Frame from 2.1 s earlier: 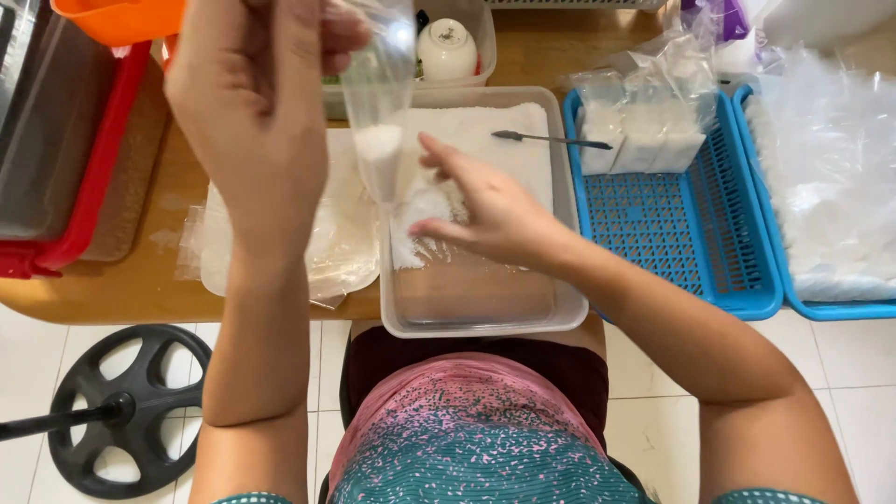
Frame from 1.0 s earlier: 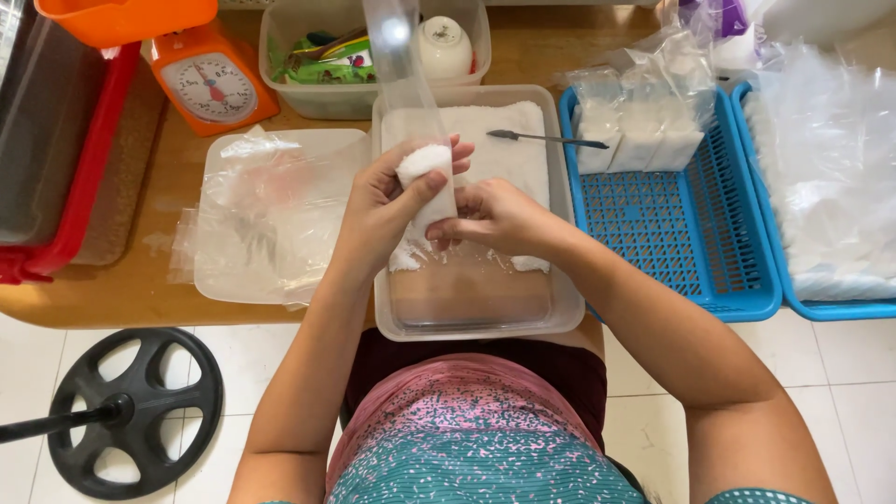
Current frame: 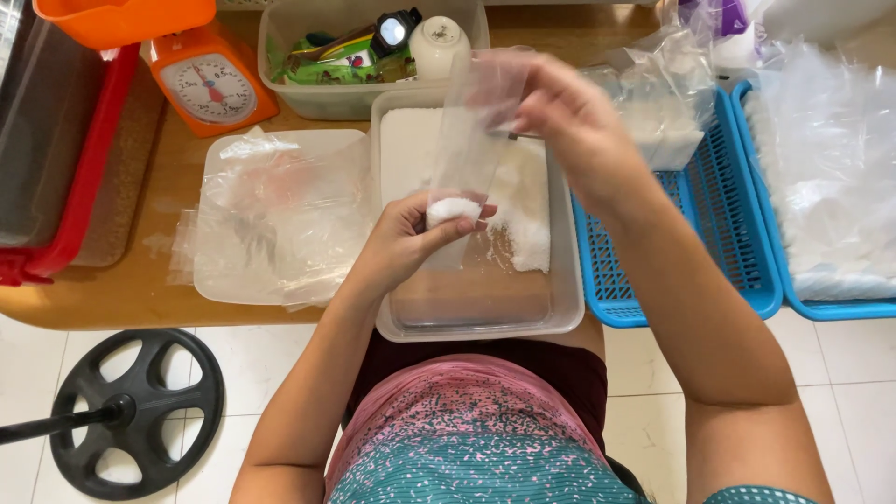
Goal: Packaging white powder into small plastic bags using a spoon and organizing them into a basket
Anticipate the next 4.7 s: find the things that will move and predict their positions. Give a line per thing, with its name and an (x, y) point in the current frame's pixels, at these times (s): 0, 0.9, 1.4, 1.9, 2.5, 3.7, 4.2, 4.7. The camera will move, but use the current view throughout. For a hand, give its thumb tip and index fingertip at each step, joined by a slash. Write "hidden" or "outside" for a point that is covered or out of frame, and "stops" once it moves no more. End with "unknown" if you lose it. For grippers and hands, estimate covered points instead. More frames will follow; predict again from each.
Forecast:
small clear plastic bag of white powder: (454, 203) (367, 155) (387, 138) (399, 128) (403, 124) stops
left hand: (473, 225)/(484, 202) (376, 175)/(353, 189) (371, 155)/(343, 168) (382, 141)/(346, 159) stops
right hand: (523, 107)/(483, 68) (497, 114)/(492, 42) (479, 140)/(485, 147) (485, 136)/(491, 140) (485, 138)/(489, 142) (485, 137)/(487, 143) (486, 137)/(490, 139) (490, 137)/(498, 143)

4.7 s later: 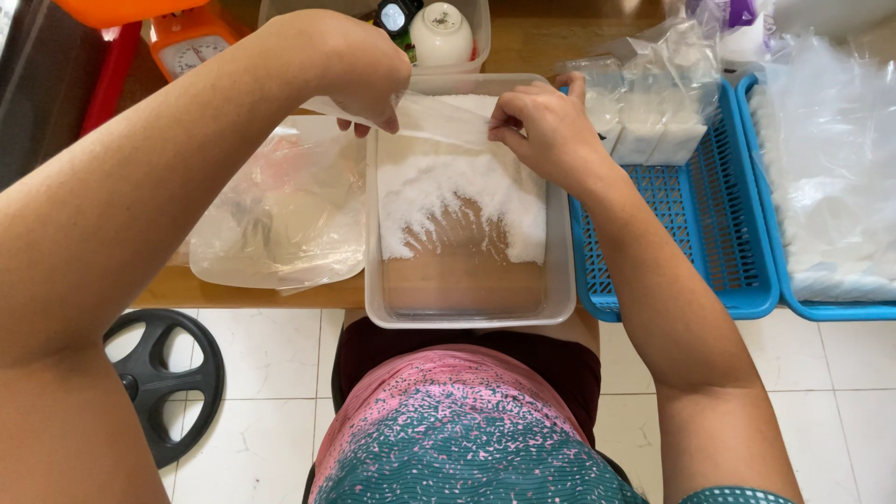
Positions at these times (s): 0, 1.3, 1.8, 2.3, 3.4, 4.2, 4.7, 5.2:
small clear plastic bag of white powder: (413, 115) (415, 112) (417, 106) (417, 107) (417, 108) (418, 108) (419, 109) (392, 110)
left hand: (387, 129)/(350, 140) (388, 122)/(354, 135) (391, 117)/(354, 129) (389, 120)/(354, 131) (387, 119)/(354, 127) (387, 122)/(353, 125) (387, 121)/(353, 128) (364, 121)/(336, 140)
right hand: (497, 128)/(504, 135) (496, 127)/(505, 131) (499, 119)/(505, 119) (496, 121)/(503, 123) (496, 123)/(506, 128) (496, 123)/(506, 127) (494, 126)/(502, 131) (489, 128)/(493, 115)

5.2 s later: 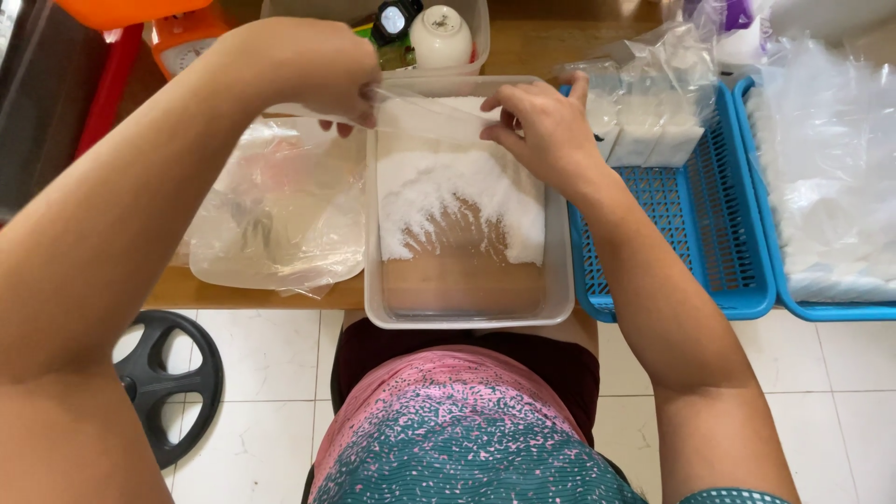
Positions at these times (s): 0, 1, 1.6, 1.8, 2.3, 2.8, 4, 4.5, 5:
small clear plastic bag of white powder: (392, 109) (463, 108) (446, 107) (449, 108) (456, 126) (471, 172) (409, 120) (417, 102) (420, 96)
left hand: (364, 120)/(336, 138) (474, 131)/(480, 59) (463, 102)/(476, 102) (462, 95)/(475, 102) (469, 126)/(479, 130) (484, 193)/(493, 182) (372, 139)/(350, 122) (380, 116)/(369, 76) (377, 109)/(365, 67)
right hand: (488, 128)/(492, 115) (455, 158)/(462, 165) (453, 145)/(457, 171) (446, 177)/(454, 183) (472, 158)/(459, 134) (544, 48)/(517, 45) (497, 122)/(508, 125) stops

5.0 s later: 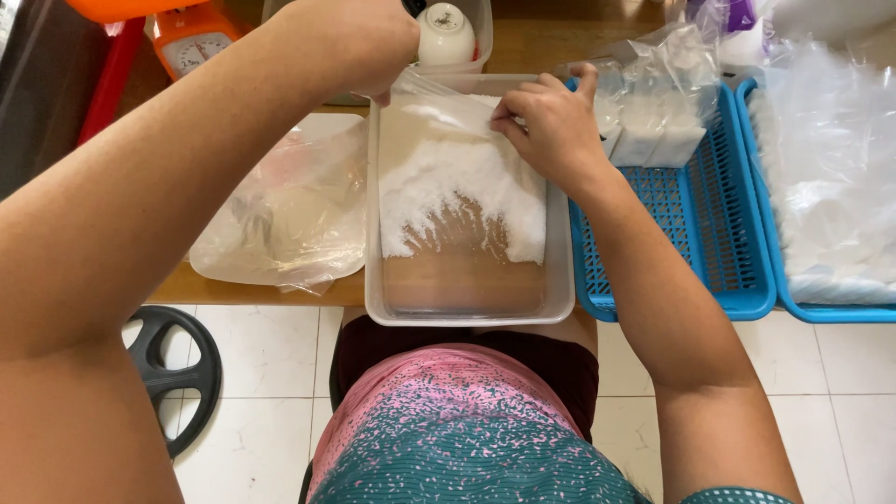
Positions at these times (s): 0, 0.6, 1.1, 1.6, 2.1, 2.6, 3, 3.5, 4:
small clear plastic bag of white powder: (420, 95) (418, 95) (416, 96) (416, 96) (416, 91) (416, 92) (392, 87) (374, 109) (463, 111)
left hand: (377, 108)/(365, 65) (373, 107)/(366, 66) (368, 109)/(359, 69) (364, 109)/(353, 79) (377, 106)/(361, 83) (383, 105)/(364, 90) (360, 99)/(339, 91) (395, 101)/(405, 101) (468, 95)/(491, 65)
right hand: (496, 121)/(505, 124) (492, 119)/(499, 126) (491, 122)/(500, 129) (489, 122)/(497, 127) (488, 120)/(498, 125) (484, 126)/(493, 132) (484, 122)/(499, 116) (486, 108)/(497, 84) (446, 158)/(457, 184)

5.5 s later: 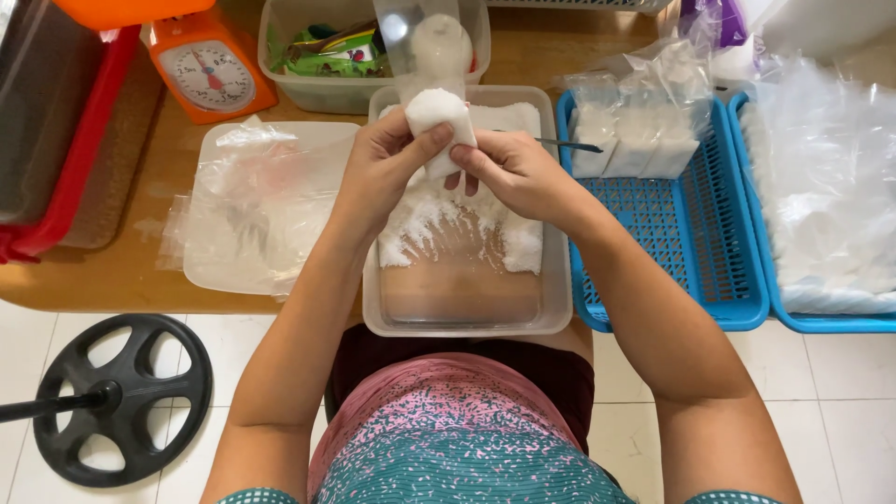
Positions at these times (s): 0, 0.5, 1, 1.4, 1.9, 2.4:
small clear plastic bag of white powder: (438, 119) (451, 119) (461, 123) (458, 118) (469, 173) (465, 182)
left hand: (463, 132)/(464, 124) (454, 121)/(476, 103) (469, 130)/(494, 109) (458, 109)/(484, 100) (474, 177)/(495, 176) (478, 193)/(488, 193)
right hand: (455, 150)/(451, 181) (460, 144)/(456, 178) (477, 125)/(463, 190) (447, 182)/(455, 195) (487, 119)/(460, 97) (525, 78)/(498, 74)

